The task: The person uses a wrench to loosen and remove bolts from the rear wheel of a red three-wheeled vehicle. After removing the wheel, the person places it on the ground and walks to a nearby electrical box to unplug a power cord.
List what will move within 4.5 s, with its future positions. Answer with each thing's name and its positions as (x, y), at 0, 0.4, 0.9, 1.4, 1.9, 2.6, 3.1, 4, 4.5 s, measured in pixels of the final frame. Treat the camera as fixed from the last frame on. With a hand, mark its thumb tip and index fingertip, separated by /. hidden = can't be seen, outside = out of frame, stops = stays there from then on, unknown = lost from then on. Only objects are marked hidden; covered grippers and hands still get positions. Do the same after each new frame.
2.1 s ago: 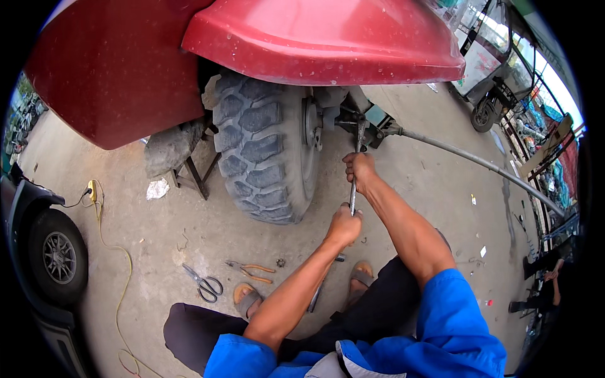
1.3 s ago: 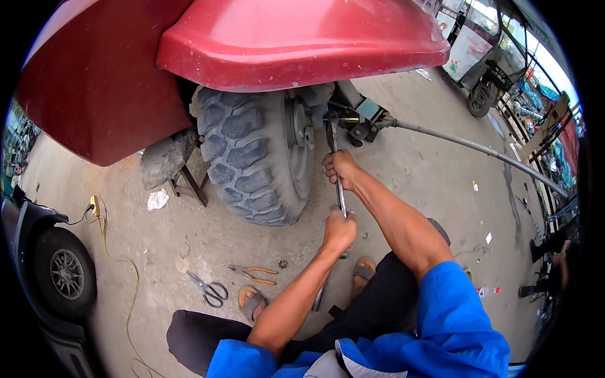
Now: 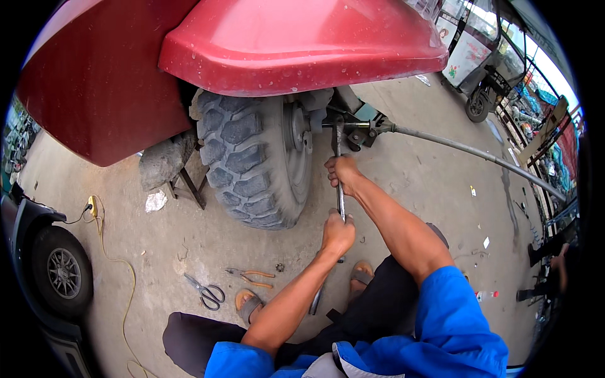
large adjustable wrench: (339, 174) (343, 176) (373, 170) (392, 168) (412, 171) (406, 169) (412, 174) (389, 190) (360, 217)
long steel axle bolt: (327, 125) (325, 128) (333, 123) (335, 124) (325, 125) (350, 123) (356, 125) (351, 173) (351, 173)
left hand: (347, 213)/(340, 214) (360, 216)/(355, 220) (353, 215)/(348, 218) (355, 215)/(352, 216) (357, 219)/(354, 223) (370, 214)/(365, 216) (376, 218)/(371, 216) (385, 222)/(376, 227) (257, 150)/(234, 151)
right hand: (340, 155)/(335, 157) (332, 165)/(329, 169) (344, 156)/(342, 158) (350, 156)/(348, 158) (339, 159)/(338, 162) (375, 153)/(370, 154) (379, 157)/(375, 159) (362, 172)/(361, 174) (345, 198)/(346, 199)

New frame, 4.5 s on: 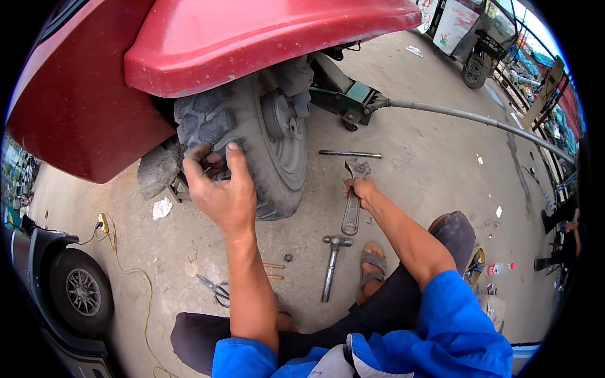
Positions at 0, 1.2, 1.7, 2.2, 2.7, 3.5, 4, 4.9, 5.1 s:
large adjustable wrench: (354, 198) (358, 191) (351, 199) (340, 217) (347, 229) stops
wheel with knobby tire: (246, 142) (248, 127) (250, 136) (250, 136) (248, 139) (249, 156) (261, 176) (247, 153) (246, 151)
round brake plate: (285, 114) (285, 114) (285, 114) (285, 114) (285, 114) (294, 126) stops
left hand: (234, 144)/(213, 148) (217, 133)/(173, 129) (237, 148)/(186, 147) (238, 143)/(184, 144) (239, 145)/(187, 144) (246, 144)/(191, 144) (249, 146)/(194, 142) (252, 166)/(192, 165) (251, 175)/(192, 174)
right hand: (346, 180)/(347, 181) (349, 185)/(355, 190) (345, 191)/(348, 195) (333, 208)/(334, 213) (341, 225)/(345, 228) (294, 160)/(302, 153) (288, 157)/(297, 152) (294, 143)/(301, 140) (294, 145)/(299, 139)

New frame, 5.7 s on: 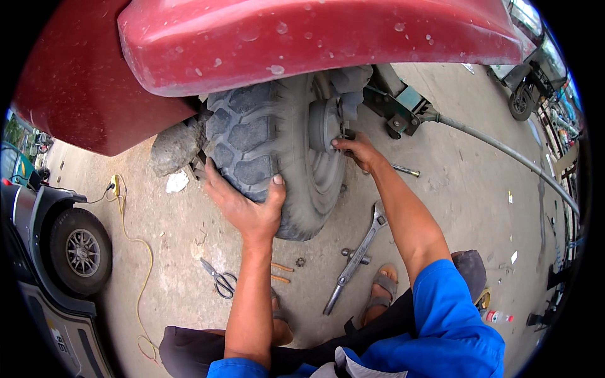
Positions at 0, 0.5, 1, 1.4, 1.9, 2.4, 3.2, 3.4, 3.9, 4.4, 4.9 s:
wheel with knobby tire: (276, 149) (297, 155) (313, 199) (329, 155) (320, 134) (319, 129) (324, 144) (322, 139) (322, 146) (325, 151) (327, 161)
round brake plate: (336, 124) (341, 129) (347, 121) (352, 115) (357, 108) (355, 107) (360, 111) (362, 112) hidden hidden hidden
left hand: (282, 176)/(208, 160) (291, 113)/(232, 96) (261, 99)/(242, 83) (287, 58)/(251, 44) (276, 56)/(236, 47) (274, 62)/(233, 56) (275, 56)/(237, 50) stops
right hand: (333, 143)/(334, 135) (341, 125)/(340, 121) (337, 118)/(334, 115) (335, 113)/(332, 113) (334, 107)/(330, 108) (335, 110)/(332, 110) (339, 106)/(337, 106) (338, 108)/(336, 108) (341, 106)/(339, 105) (339, 106)/(338, 107) (340, 111)/(342, 110)

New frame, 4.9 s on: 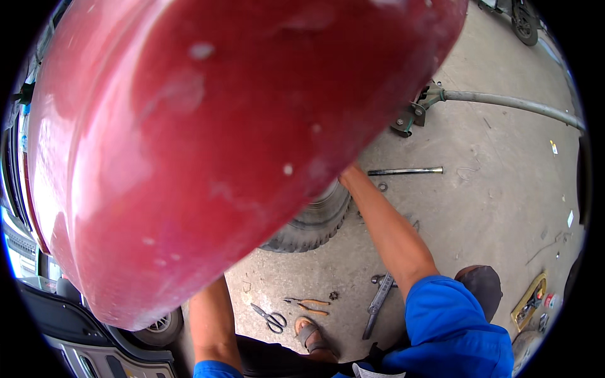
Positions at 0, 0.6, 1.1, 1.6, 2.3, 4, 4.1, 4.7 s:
wheel with knobby tire: (307, 219) (319, 238) (315, 237) (294, 194) (279, 161) (274, 169) (274, 170) (274, 190)
round brake plate: hidden hidden hidden (347, 149) (329, 146) (358, 138) (359, 138) (363, 135)
left hand: (209, 151)/(186, 149) (211, 154)/(185, 153) (210, 158)/(185, 158) (215, 150)/(190, 153) (202, 158)/(184, 155) (212, 179)/(180, 175) (212, 179)/(180, 177) (228, 223)/(187, 216)
right hand: (321, 145)/(329, 137) (326, 145)/(329, 138) (329, 148)/(330, 140) (356, 142)/(359, 136) (322, 176)/(352, 131) (377, 125)/(367, 129) (378, 124)/(368, 128) (380, 118)/(372, 121)

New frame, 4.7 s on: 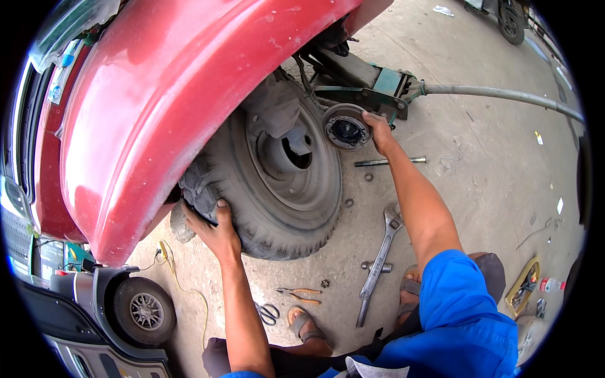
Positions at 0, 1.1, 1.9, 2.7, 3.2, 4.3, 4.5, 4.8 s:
wheel with knobby tire: (265, 172) (254, 210) (253, 222) (251, 222) (247, 242) (238, 262) (236, 265) (234, 268)
round brake plate: (347, 128) (343, 128) (343, 128) (345, 127) (338, 129) stops
left hand: (222, 201)/(183, 198) (271, 296)/(218, 290) (196, 314)/(211, 297) (180, 256)/(162, 238) (216, 320)/(178, 289) (250, 351)/(196, 323) (246, 353)/(196, 321) (238, 356)/(197, 320)
right hand: (363, 111)/(356, 114) (363, 114)/(355, 117) (362, 116)/(353, 119) (364, 114)/(358, 117) (357, 124)/(354, 125) (362, 131)/(374, 130) (360, 118)/(365, 118) (314, 124)/(316, 129)

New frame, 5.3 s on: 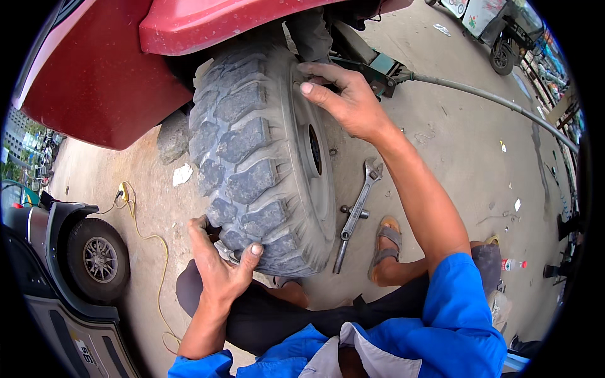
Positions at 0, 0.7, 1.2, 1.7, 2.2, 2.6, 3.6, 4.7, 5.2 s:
wheel with knobby tire: (262, 161) (278, 190) (295, 195) (301, 196) (310, 192) (305, 201) (292, 202) (300, 155) (315, 149)
metal ball-peen hammer: (344, 241) (344, 241) (344, 241) (344, 241) (344, 241) (344, 241) (344, 241) (334, 241) (369, 248)
left hand: (261, 245)/(214, 215) (286, 272)/(245, 251) (316, 298)/(300, 276) (324, 320)/(331, 299) (338, 325)/(347, 309) (320, 333)/(328, 329) (261, 153)/(247, 144) (275, 40)/(269, 33) (250, 53)/(259, 49)
right hand: (303, 86)/(304, 68) (262, 134)/(278, 76) (298, 138)/(348, 90) (345, 191)/(385, 118) (369, 210)/(408, 128) (339, 263)/(393, 198) (289, 139)/(300, 102) (324, 245)/(336, 249) (368, 253)/(372, 252)

